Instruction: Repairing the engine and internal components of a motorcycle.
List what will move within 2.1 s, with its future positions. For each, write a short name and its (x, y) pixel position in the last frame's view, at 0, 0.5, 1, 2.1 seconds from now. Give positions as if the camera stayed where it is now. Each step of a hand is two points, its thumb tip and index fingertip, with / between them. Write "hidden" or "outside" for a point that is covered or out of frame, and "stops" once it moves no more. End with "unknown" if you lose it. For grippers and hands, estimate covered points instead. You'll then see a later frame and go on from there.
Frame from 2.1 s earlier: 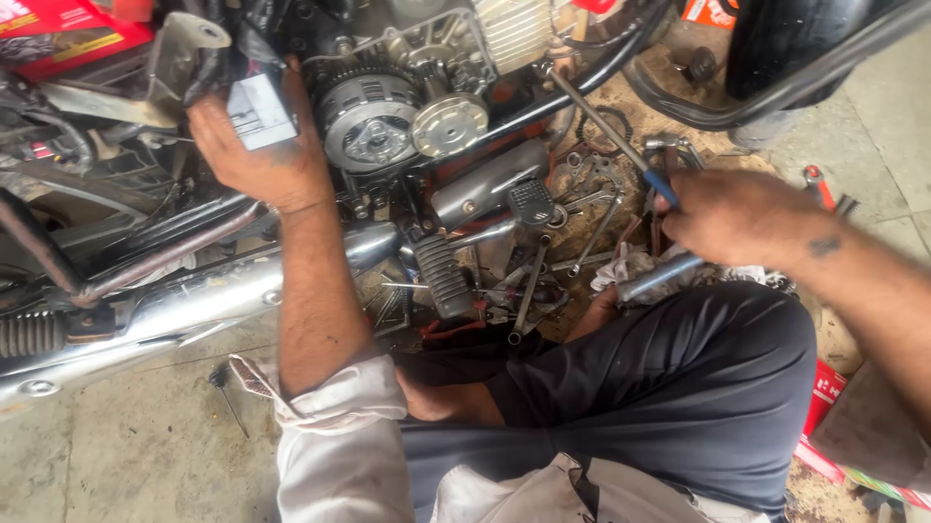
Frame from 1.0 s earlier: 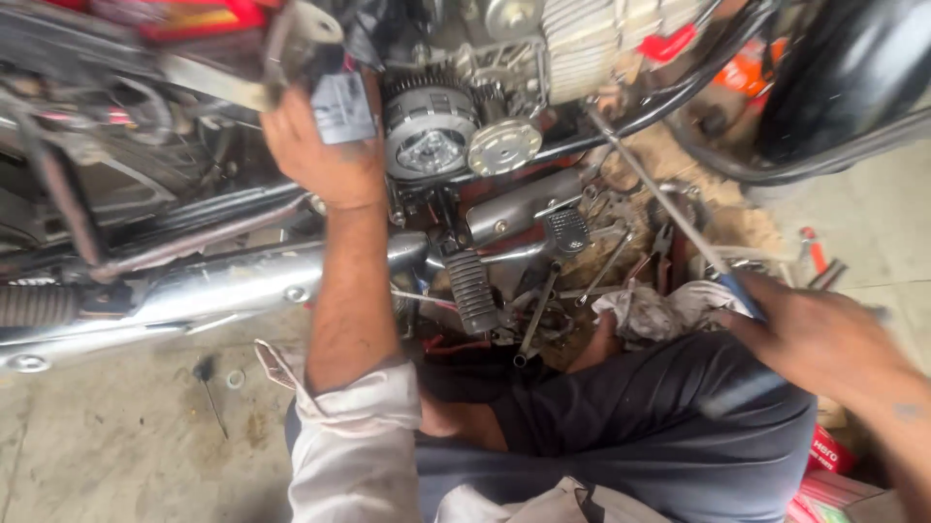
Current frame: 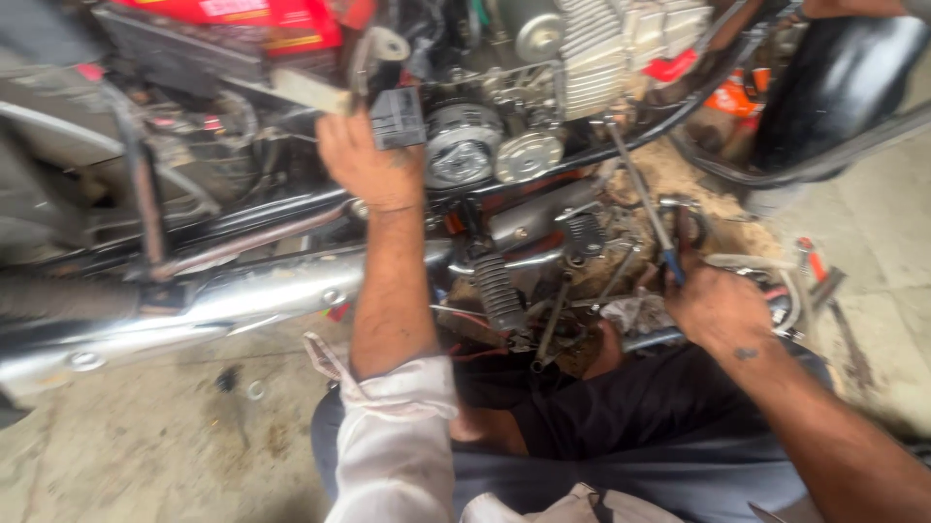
T-handle socket wrench with blue grip: (659, 237) (657, 239) (653, 240) (647, 211)
small black electrical module: (397, 118) (398, 114) (393, 116) (394, 84)
left hand: (398, 108)/(361, 93) (397, 102)/(359, 84) (395, 102)/(356, 89) (396, 101)/(355, 74)
right hand: (667, 276)/(691, 227) (664, 283)/(689, 256) (661, 287)/(688, 253) (665, 254)/(675, 244)

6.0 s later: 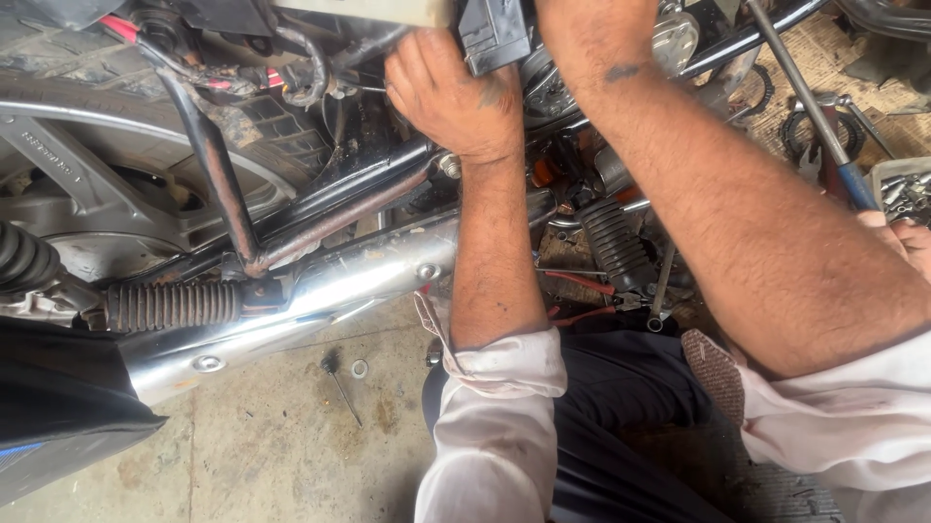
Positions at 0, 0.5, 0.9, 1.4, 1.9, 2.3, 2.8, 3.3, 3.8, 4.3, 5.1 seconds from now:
small black electrical module: (495, 35) (484, 31) (483, 31) (486, 32) (482, 40) (482, 37) (485, 34) (484, 39) (476, 44) (480, 43) (484, 44)
left hand: (485, 17)/(441, 17) (489, 6)/(438, 26) (489, 10)/(446, 31) (488, 12)/(444, 6) (496, 8)/(447, 23) (490, 15)/(442, 19) (488, 19)/(440, 21) (487, 24)/(441, 18) (478, 31)/(438, 24) (473, 43)/(438, 25) (478, 34)/(443, 22)
right hand: outside/(558, 16) outside unknown

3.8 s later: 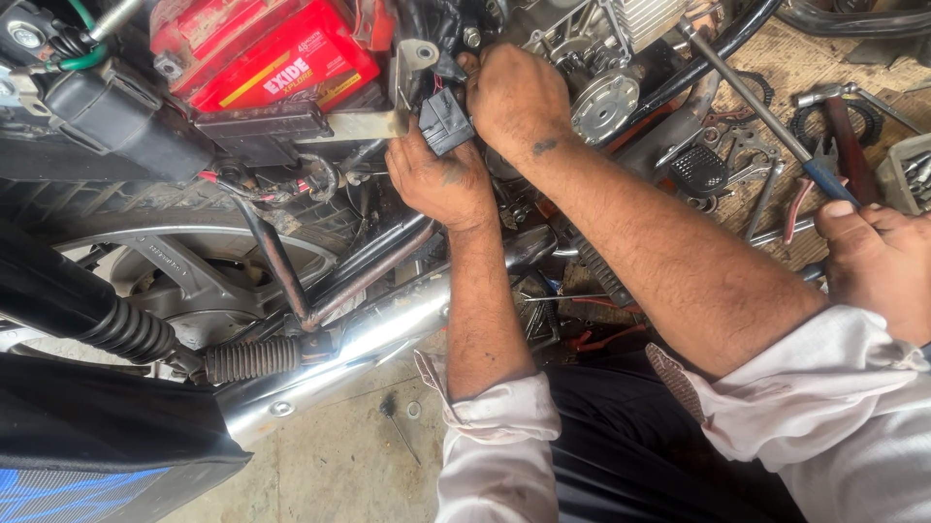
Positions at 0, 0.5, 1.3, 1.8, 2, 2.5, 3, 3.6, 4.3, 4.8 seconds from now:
black rubber hose: hidden hidden hidden hidden hidden hidden hidden hidden outside (361, 0)
right hand: (461, 66)/(485, 92) (477, 83)/(480, 74) (475, 67)/(476, 78) (474, 69)/(468, 87) (471, 70)/(467, 83) (467, 75)/(464, 89) (468, 71)/(465, 97) (472, 75)/(465, 99) (440, 63)/(446, 23) (362, 69)/(358, 39)

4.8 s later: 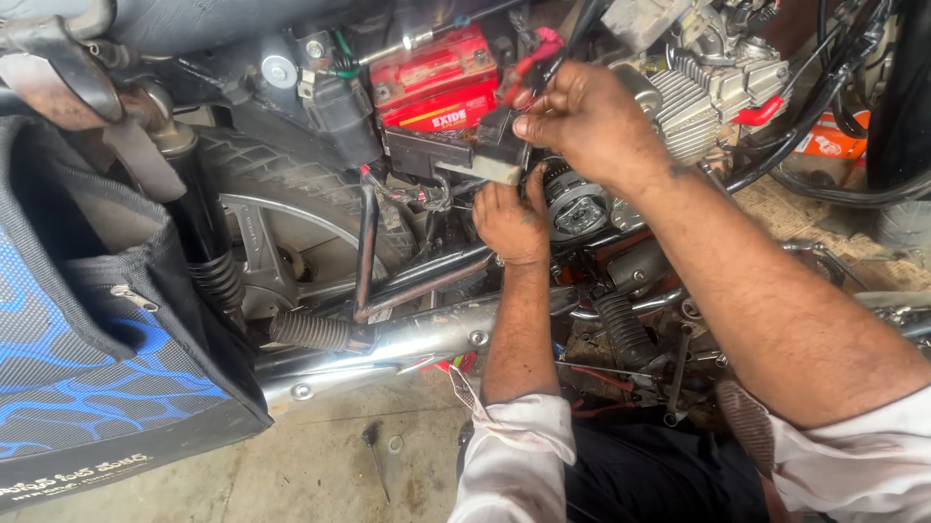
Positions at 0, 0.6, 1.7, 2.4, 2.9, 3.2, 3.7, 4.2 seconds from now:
T-handle socket wrench with blue grip: (803, 248) (803, 248) (803, 248) (770, 264) (865, 258) (867, 337) (766, 338) (754, 330)
small black electrical module: hidden hidden (537, 174) (533, 169) (518, 168) (517, 182) (505, 196) (505, 196)
black rubber hose: (535, 80) (462, 75) hidden hidden hidden hidden hidden hidden
left hand: (541, 164)/(512, 168) (531, 169)/(512, 173) (535, 177)/(513, 174) (534, 170)/(503, 163) (520, 173)/(494, 162) (527, 174)/(494, 169) (516, 230)/(474, 212) (547, 446)/(538, 437)
right hand: (518, 121)/(522, 102) (438, 94)/(453, 103) (635, 227)/(638, 222) (774, 288)/(799, 266) (919, 294)/(897, 273) outside/(927, 358) (738, 355)/(741, 357) (633, 408)/(612, 404)

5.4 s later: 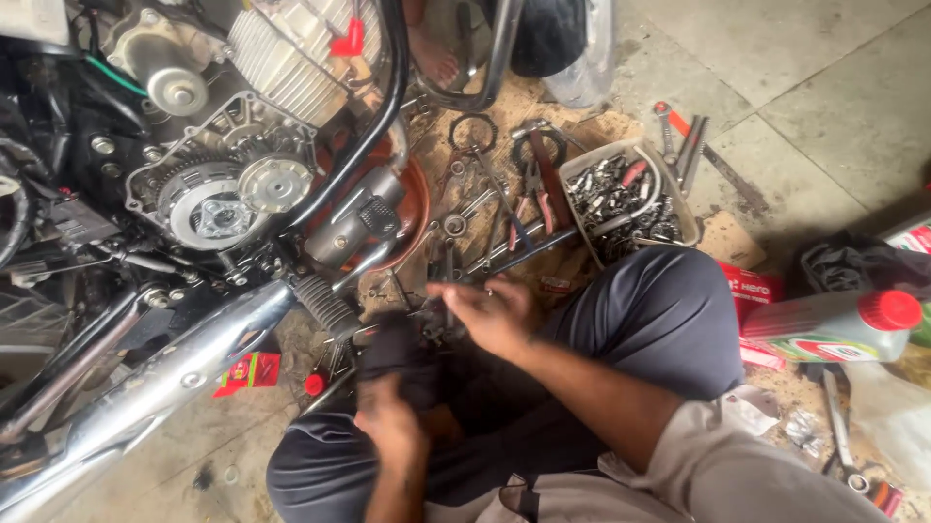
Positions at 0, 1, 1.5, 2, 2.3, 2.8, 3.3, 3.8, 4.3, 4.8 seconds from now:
black cloth rag: (396, 360) (421, 360) (416, 356) (445, 321) (460, 302) (476, 283) (462, 323) (475, 301) (436, 319) (437, 352)
left hand: (391, 366)/(393, 348) (471, 365)/(462, 364) (425, 392)/(429, 353) outside outside (424, 431)/(413, 413) (454, 313)/(444, 320) (477, 326)/(451, 298) (468, 362)/(446, 333) (361, 403)/(345, 400)
right hand: (436, 318)/(429, 318) (452, 345)/(451, 340) (450, 335)/(435, 320) (464, 298)/(459, 290) (460, 329)/(453, 324) (490, 272)/(487, 268) (448, 312)/(457, 316) (494, 190)/(487, 186) (486, 42)/(479, 42) (501, 13)/(484, 33)

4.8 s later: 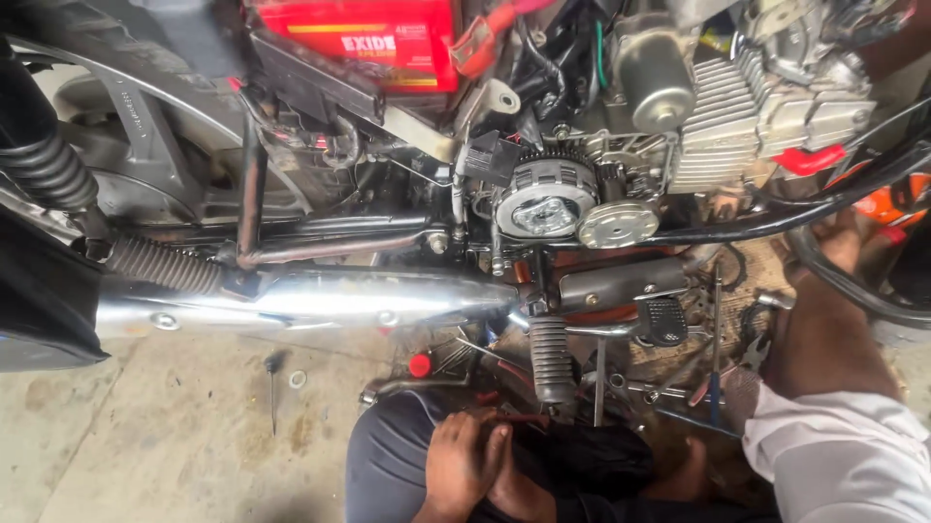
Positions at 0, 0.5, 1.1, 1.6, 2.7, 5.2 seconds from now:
left hand: (501, 427)/(488, 411) (503, 418)/(493, 401) (496, 416)/(495, 401) (496, 415)/(493, 403) (492, 414)/(488, 402) (509, 392)/(498, 369)
right hand: (857, 200)/(815, 202) (871, 209)/(829, 208) (849, 210)/(804, 219) (843, 213)/(810, 216) (875, 206)/(825, 208) (786, 206)/(770, 204)

